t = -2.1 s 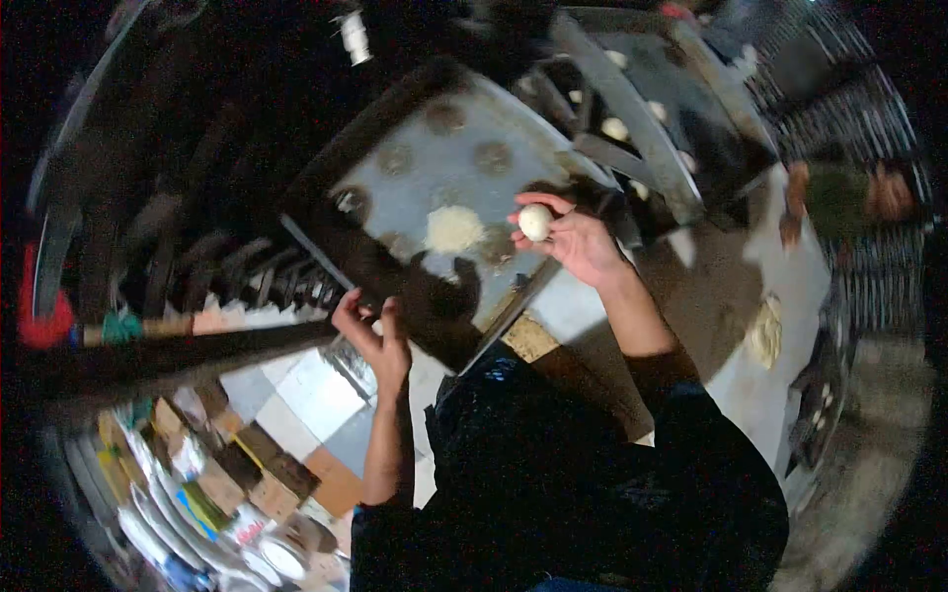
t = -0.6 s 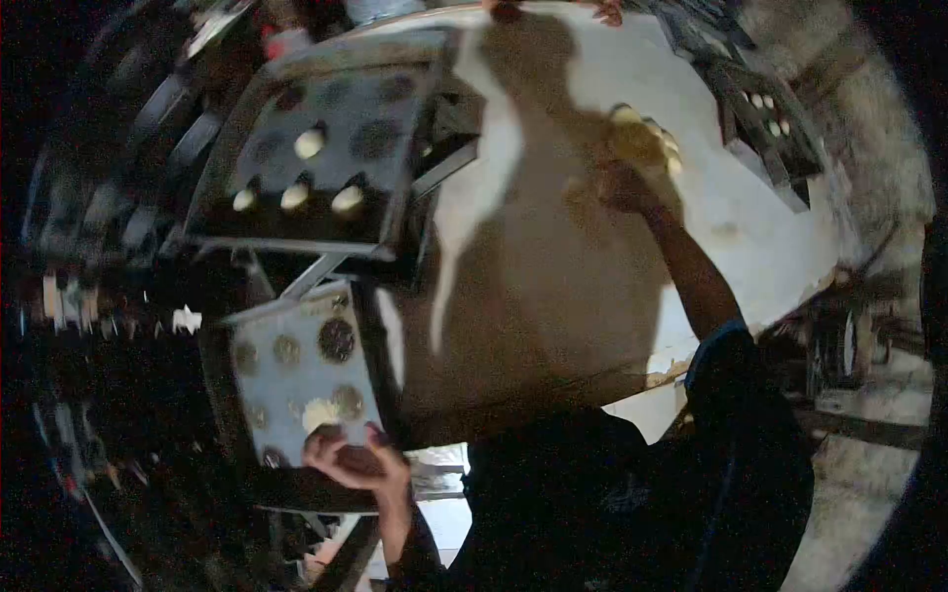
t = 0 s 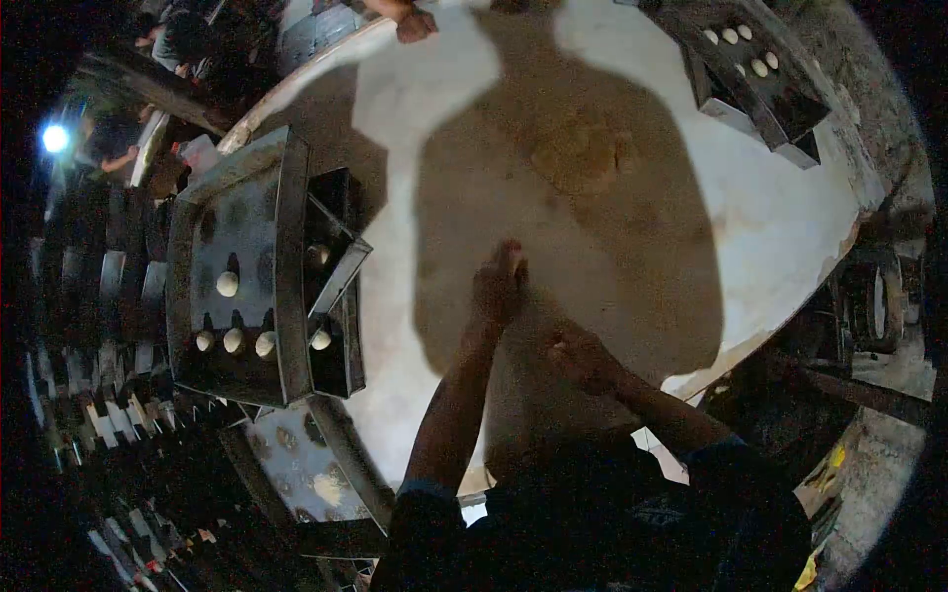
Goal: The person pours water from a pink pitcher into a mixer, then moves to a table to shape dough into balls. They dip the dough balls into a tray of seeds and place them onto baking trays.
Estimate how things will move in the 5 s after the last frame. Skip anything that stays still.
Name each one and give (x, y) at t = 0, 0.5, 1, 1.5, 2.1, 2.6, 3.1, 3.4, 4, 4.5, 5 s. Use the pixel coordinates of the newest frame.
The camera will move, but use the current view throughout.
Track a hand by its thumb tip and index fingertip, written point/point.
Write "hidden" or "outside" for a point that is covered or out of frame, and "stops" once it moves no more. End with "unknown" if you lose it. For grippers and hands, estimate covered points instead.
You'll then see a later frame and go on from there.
pale dough ball: (560, 346) (453, 418) (444, 405) (429, 428) (424, 387) (442, 381) (444, 388) (435, 427) (365, 453) (389, 446) (389, 446)
pale dough ball: hidden (598, 211) (646, 230) (601, 365) (545, 321) (538, 325) (547, 320) (583, 329) (459, 428) (422, 404) (453, 391)
small dough scrap: (518, 269) (508, 292) stops
left hand: (525, 265)/(514, 245) (471, 418)/(461, 412) (456, 402)/(452, 395) (451, 426)/(438, 418) (428, 383)/(430, 376) (462, 382)/(449, 374) (444, 395)/(434, 379) (425, 432)/(414, 414) (363, 472)/(340, 456) (340, 533)/(315, 540) (337, 533)/(318, 543)
right hand: (551, 347)/(555, 342) (580, 219)/(584, 202) (629, 215)/(629, 212) (583, 372)/(584, 352) (535, 335)/(538, 324) (537, 334)/(540, 314) (534, 319)/(540, 301) (553, 334)/(549, 317) (437, 436)/(422, 418) (418, 416)/(406, 397) (440, 390)/(431, 378)

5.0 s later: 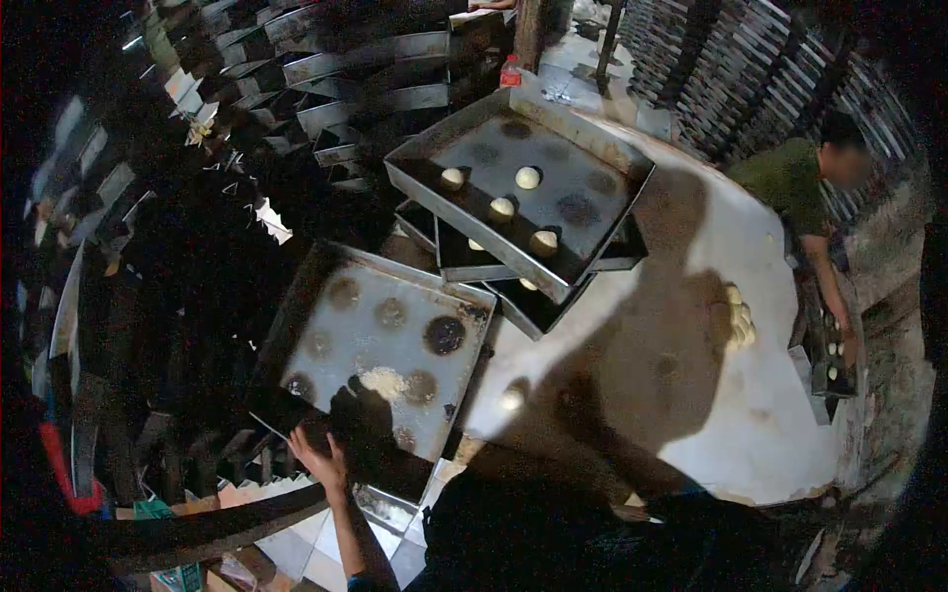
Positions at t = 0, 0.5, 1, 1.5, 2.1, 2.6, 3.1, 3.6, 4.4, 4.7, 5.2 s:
pale dough ball: (575, 400) (586, 396) (558, 406) (554, 407) (560, 407) (562, 362) (582, 391) (595, 405) (558, 431) (564, 425) (559, 420)
left hand: (326, 432)/(295, 422) (323, 429)/(295, 419) (327, 429)/(296, 421) (339, 425)/(302, 416) (340, 428)/(305, 419) (343, 428)/(308, 417) (379, 418)/(355, 406) (565, 413)/(572, 391) (428, 423)/(429, 411) (343, 445)/(336, 433) (345, 449)/(334, 438)
right hand: (564, 392)/(567, 379) (576, 384)/(581, 380) (544, 417)/(552, 384) (543, 420)/(546, 390) (542, 376)/(545, 369) (555, 352)/(558, 347) (570, 385)/(569, 379) (590, 403)/(592, 374) (553, 436)/(557, 410) (560, 428)/(563, 411) (552, 419)/(550, 400)

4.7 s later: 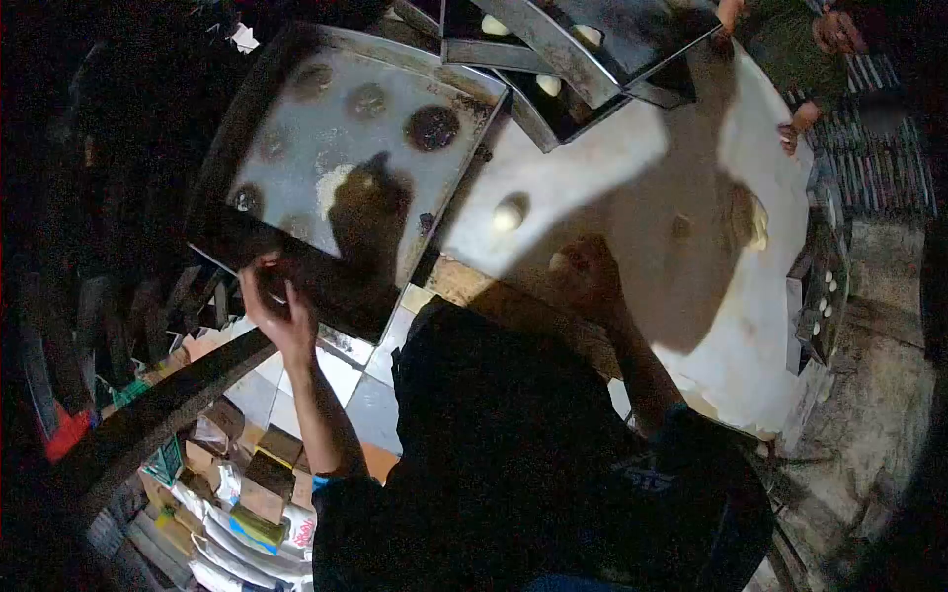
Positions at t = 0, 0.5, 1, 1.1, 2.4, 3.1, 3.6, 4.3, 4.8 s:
pale dough ball: (507, 216) (507, 216) (507, 216) (507, 216) (507, 216) (507, 216) (507, 216) (555, 239) (536, 198)
pale dough ball: (564, 265) (564, 256) (442, 263) (406, 273) (376, 163) (629, 21) stops
left hand: (284, 269)/(276, 254) (290, 275)/(276, 261) (412, 272)/(437, 237) (382, 272)/(409, 234) (282, 315)/(266, 313) (295, 273)/(283, 275) (297, 278)/(284, 281) stops
right hand: (559, 267)/(566, 246) (556, 253)/(557, 228) (467, 242)/(446, 228) (428, 254)/(412, 236) (391, 151)/(367, 139) (631, 26)/(627, 3) (641, 6)/outside (532, 232)/(537, 226) (527, 186)/(533, 182)

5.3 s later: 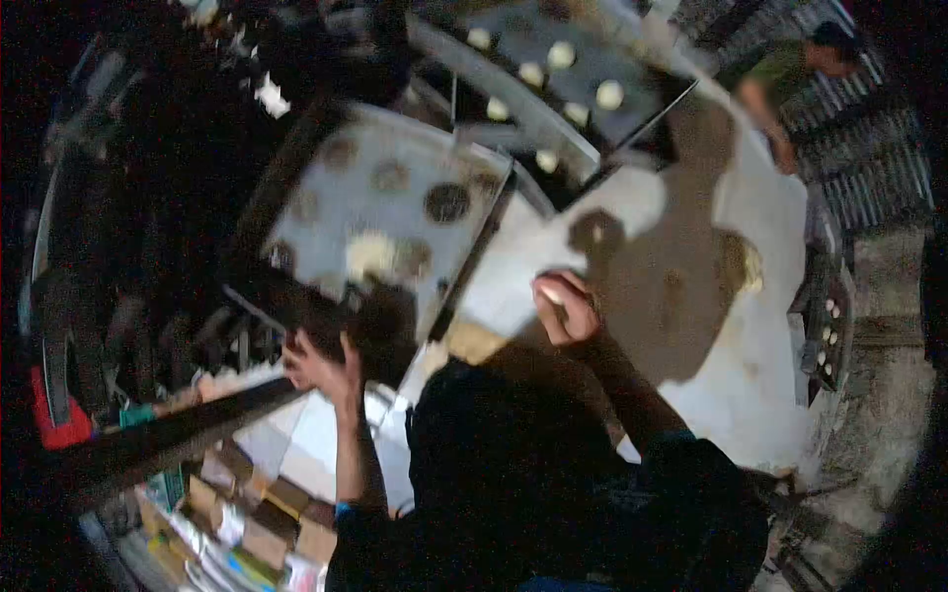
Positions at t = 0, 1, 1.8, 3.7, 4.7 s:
left hand: (340, 329)/(300, 323) (405, 518)/(400, 517) outside outside outside
right hand: (540, 296)/(542, 284) (357, 464)/(335, 454) (348, 512)/(344, 510) outside outside

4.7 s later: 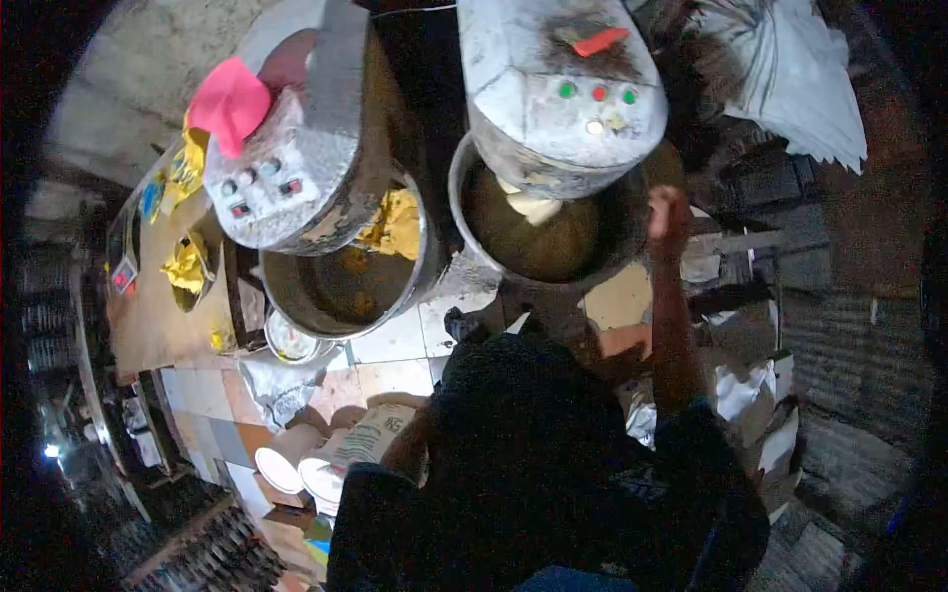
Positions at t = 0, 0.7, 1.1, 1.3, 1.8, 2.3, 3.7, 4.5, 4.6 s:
pink plastic pitcher: (230, 101) (226, 105) (236, 111) (268, 136) (486, 300) (530, 286) stops
left hand: (444, 394)/(441, 389) (442, 402)/(437, 399) (443, 395)/(437, 396) (452, 390)/(438, 387) (496, 373)/(485, 368) stops
right hand: (658, 189)/(655, 186) (198, 112)/(225, 120) (214, 110)/(235, 124) (297, 121)/(324, 134) (562, 291)/(570, 290) (592, 291)/(586, 278) stops

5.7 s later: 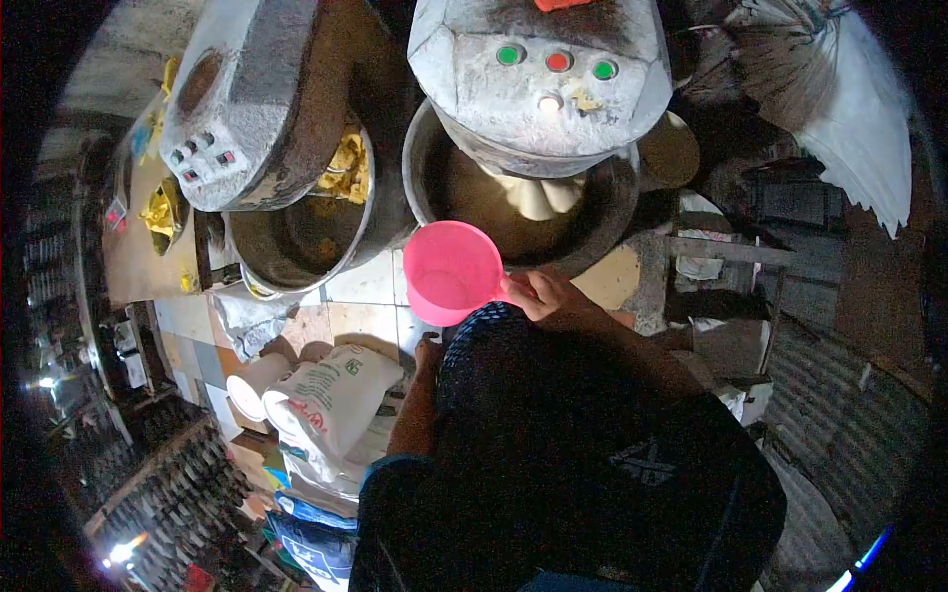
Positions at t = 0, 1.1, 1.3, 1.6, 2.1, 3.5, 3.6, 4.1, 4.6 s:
right hand: (512, 286)/(505, 279) (517, 289)/(509, 274) (514, 288)/(506, 272) (505, 279)/(500, 270) (513, 284)/(513, 276) (520, 287)/(514, 269) (517, 281)/(512, 265) (518, 279)/(508, 261) (513, 263)/(511, 279)

